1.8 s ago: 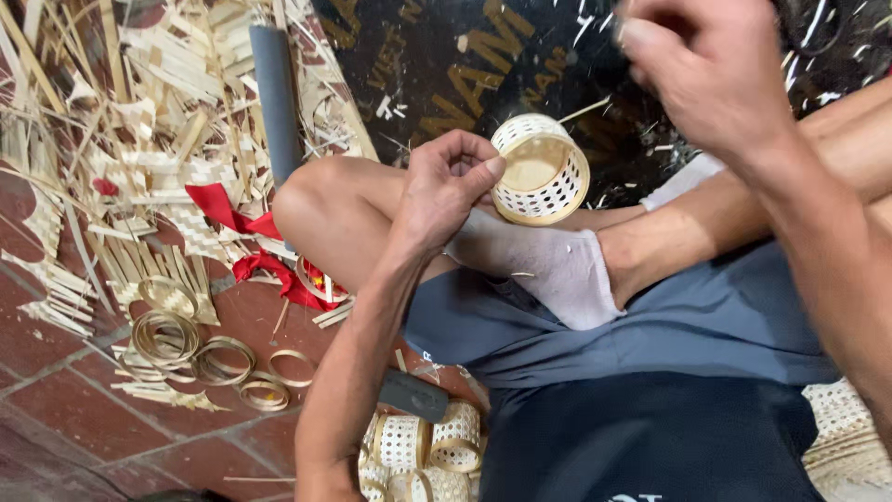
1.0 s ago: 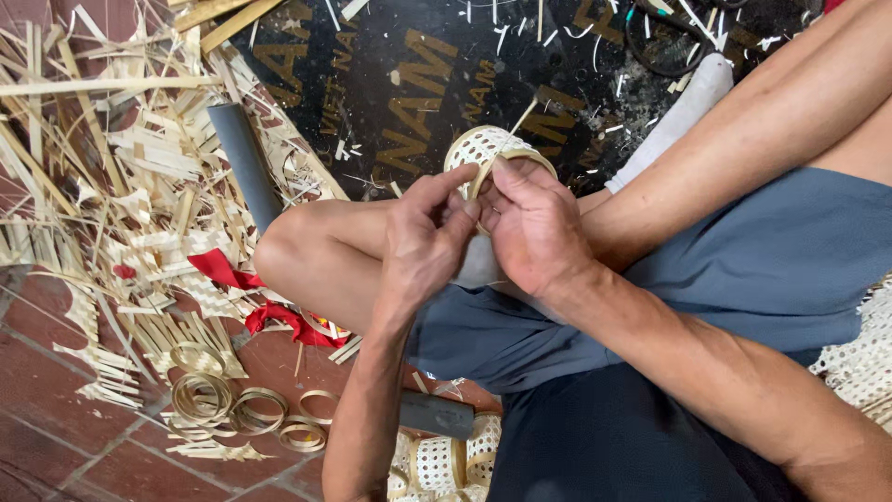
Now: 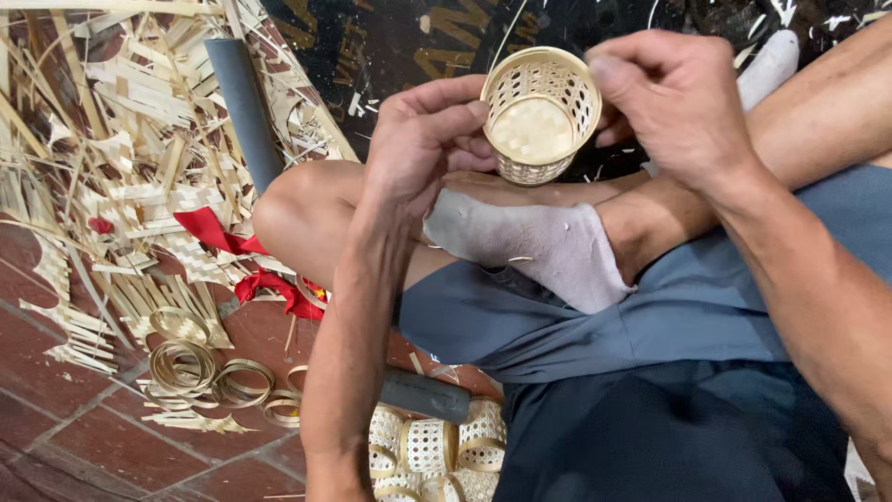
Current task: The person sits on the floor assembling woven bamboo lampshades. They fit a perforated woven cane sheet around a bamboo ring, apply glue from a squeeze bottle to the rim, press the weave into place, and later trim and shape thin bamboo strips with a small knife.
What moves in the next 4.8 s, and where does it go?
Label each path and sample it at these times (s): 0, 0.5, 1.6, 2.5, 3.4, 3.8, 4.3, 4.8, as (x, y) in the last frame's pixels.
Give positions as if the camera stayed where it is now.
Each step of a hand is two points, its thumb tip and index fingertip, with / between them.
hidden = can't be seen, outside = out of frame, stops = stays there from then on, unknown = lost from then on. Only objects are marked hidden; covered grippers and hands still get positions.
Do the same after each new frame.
woven bamboo lampshade: (539, 114) (528, 101) (521, 76) (528, 210) (511, 226) (522, 217) stops
thin bamboo rim strip: (505, 38) (484, 29) (457, 12) (512, 107) (474, 168) (485, 160) (496, 166) (496, 171)
left hand: (482, 105)/(495, 88) (459, 73)/(480, 60) (468, 88)/(472, 67) (457, 199)/(462, 180) (455, 219)/(465, 199) (465, 217)/(472, 196) (471, 216)/(476, 202) (471, 219)/(476, 211)
right hand: (602, 58)/(591, 58) (569, 17)/(570, 45) outside/(530, 2) (589, 156)/(595, 148) (489, 146)/(499, 124) (501, 133)/(510, 122) (525, 144)/(529, 133) (535, 161)/(527, 146)

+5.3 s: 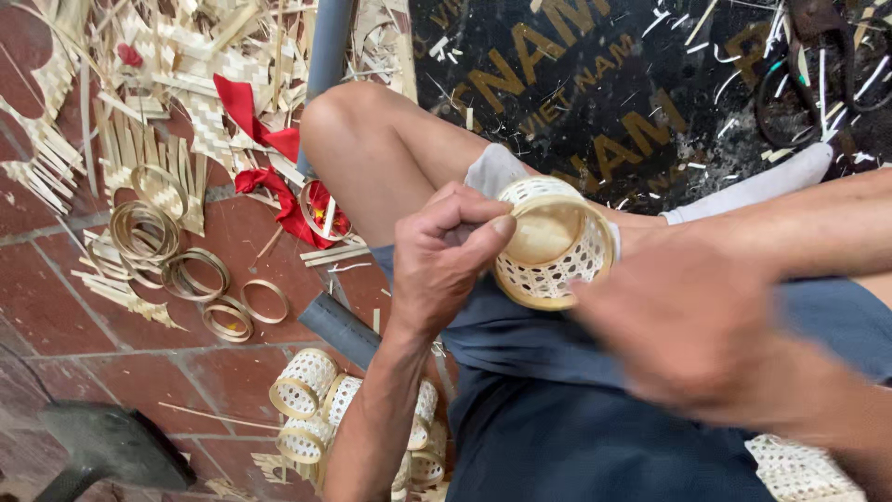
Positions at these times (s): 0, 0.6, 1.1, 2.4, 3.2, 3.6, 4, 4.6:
woven bamboo lampshade: (553, 244) (546, 259) (549, 258) (541, 294) (537, 291) (534, 292) (523, 288) (530, 280)
left hand: (507, 221)/(511, 213) (507, 247)/(510, 239) (503, 269)/(504, 239) (529, 363)/(515, 332) (516, 353)/(505, 320) (488, 316)/(490, 277) (496, 291)/(488, 260) (483, 279)/(479, 247)
right hand: (550, 262)/(550, 251) (553, 239)/(548, 219) (548, 278)/(555, 241) (554, 300)/(525, 272) (558, 291)/(527, 269) (594, 308)/(587, 276) (550, 272)/(550, 259) (556, 259)/(543, 208)

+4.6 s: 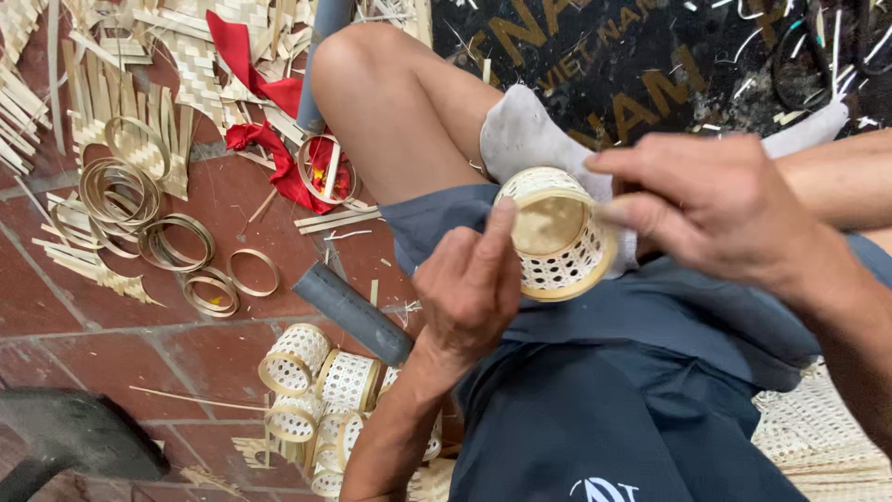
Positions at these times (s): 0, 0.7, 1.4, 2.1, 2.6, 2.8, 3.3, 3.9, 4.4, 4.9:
woven bamboo lampshade: (555, 234) (581, 212) (566, 207) (568, 215) (635, 155) (700, 123) (757, 113) (779, 142) (775, 146) (803, 172)
left hand: (501, 237)/(506, 197) (532, 216)/(563, 154) (509, 229)/(514, 196) (560, 274)/(522, 152) (648, 250)/(586, 80) (694, 221)/(649, 47) (761, 206)/(698, 40) (797, 236)/(711, 70) (786, 231)/(711, 68) (787, 274)/(765, 83)
right hand: (587, 209)/(576, 154) (608, 174)/(598, 150) (624, 201)/(616, 174) (627, 186)/(612, 170) outside unknown

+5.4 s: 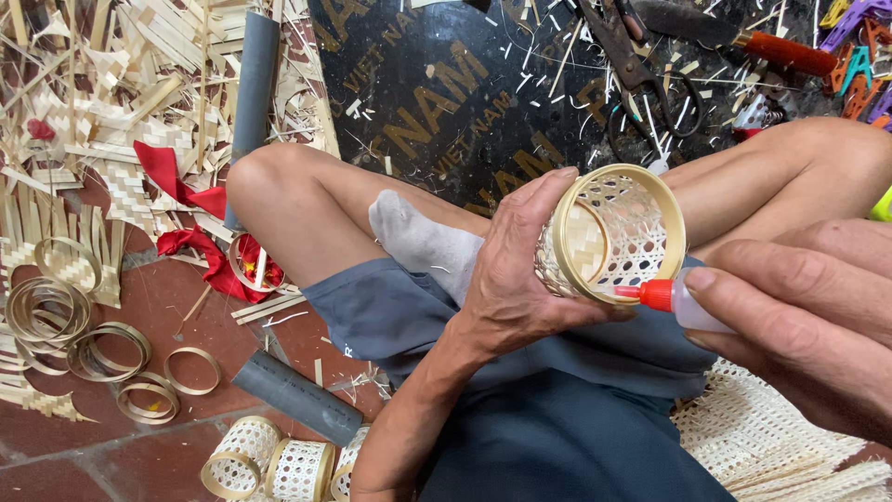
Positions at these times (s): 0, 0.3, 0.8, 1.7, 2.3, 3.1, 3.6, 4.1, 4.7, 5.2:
woven bamboo lampshade: (610, 234) (588, 232) (556, 246) (580, 289) (588, 291) (600, 281) (583, 266) (582, 263) (485, 138) (536, 274)
glue squeeze bottle with red cap: (700, 300) (753, 300) (760, 289) (765, 261) (764, 257) (727, 279) (743, 292) (735, 289) (606, 164) (636, 270)
left hand: (618, 312)/(563, 175) (611, 310)/(534, 179) (589, 279)/(484, 202) (604, 325)/(532, 237) (600, 323)/(547, 238) (616, 327)/(574, 235) (599, 286)/(578, 237) (593, 278)/(562, 226) (445, 138)/(475, 124) (508, 353)/(522, 208)
right hand: (699, 327)/(695, 280) (725, 337)/(726, 279) (718, 320)/(760, 247) (722, 304)/(771, 216) (736, 302)/(766, 218) (703, 320)/(731, 235) (708, 327)/(739, 245) (712, 325)/(736, 243) (621, 179)/(615, 153) (680, 312)/(652, 237)

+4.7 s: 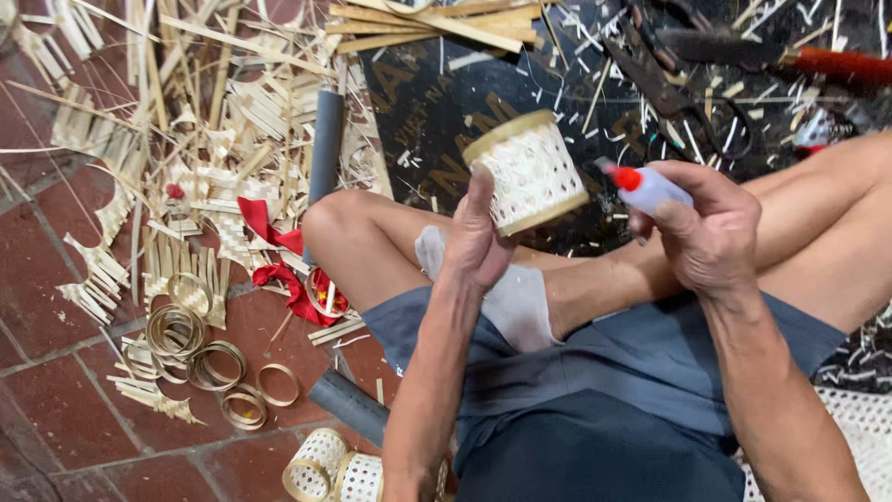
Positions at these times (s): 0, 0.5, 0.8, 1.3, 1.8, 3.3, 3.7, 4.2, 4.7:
woven bamboo lampshade: (525, 173) (569, 307) (562, 343) (567, 345) (574, 313) (504, 199) (561, 203) (570, 205) (511, 214)
glue squeeze bottle with red cap: (651, 191) (675, 303) hidden hidden hidden (758, 240) (624, 271) (635, 276) (668, 252)
left hand: (485, 176)/(517, 159) (545, 385)/(554, 242) (537, 427)/(569, 275) (542, 426)/(575, 281) (601, 358)/(557, 260) (432, 234)/(491, 177) (478, 216)/(616, 191) (479, 227)/(611, 198) (437, 256)/(509, 183)
right hand: (667, 206)/(661, 179) (728, 349)/(689, 270) (645, 368)/(611, 312) (653, 357)/(621, 303) (667, 374)/(647, 322) (698, 313)/(694, 263) (650, 309)/(652, 242) (683, 315)/(667, 246) (696, 284)/(686, 225)

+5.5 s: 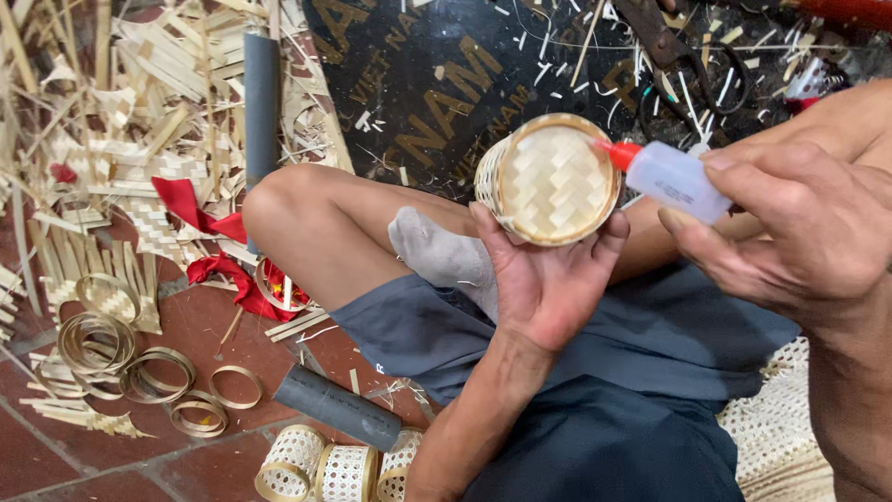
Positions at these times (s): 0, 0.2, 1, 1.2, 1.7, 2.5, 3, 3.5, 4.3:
woven bamboo lampshade: (549, 180) (551, 177) (568, 191) (566, 188) (460, 58) (455, 54) (295, 60) (225, 467) hidden
glue squeeze bottle with red cap: (672, 180) (663, 178) (634, 186) (637, 181) outside hidden hidden hidden hidden
left hand: (469, 206)/(561, 163) (477, 208)/(562, 160) (484, 211)/(598, 169) (480, 207)/(587, 166) (505, 111)/(434, 22) (404, 96)/(405, 97) (250, 112)/(226, 94) (210, 496)/(217, 497) (395, 184)/(389, 167)
right hand: (678, 211)/(726, 169) (665, 202)/(714, 163) (628, 202)/(681, 162) (639, 199)/(689, 156) outside (584, 142)/(575, 133) (430, 241)/(426, 239) (446, 241)/(446, 240) outside

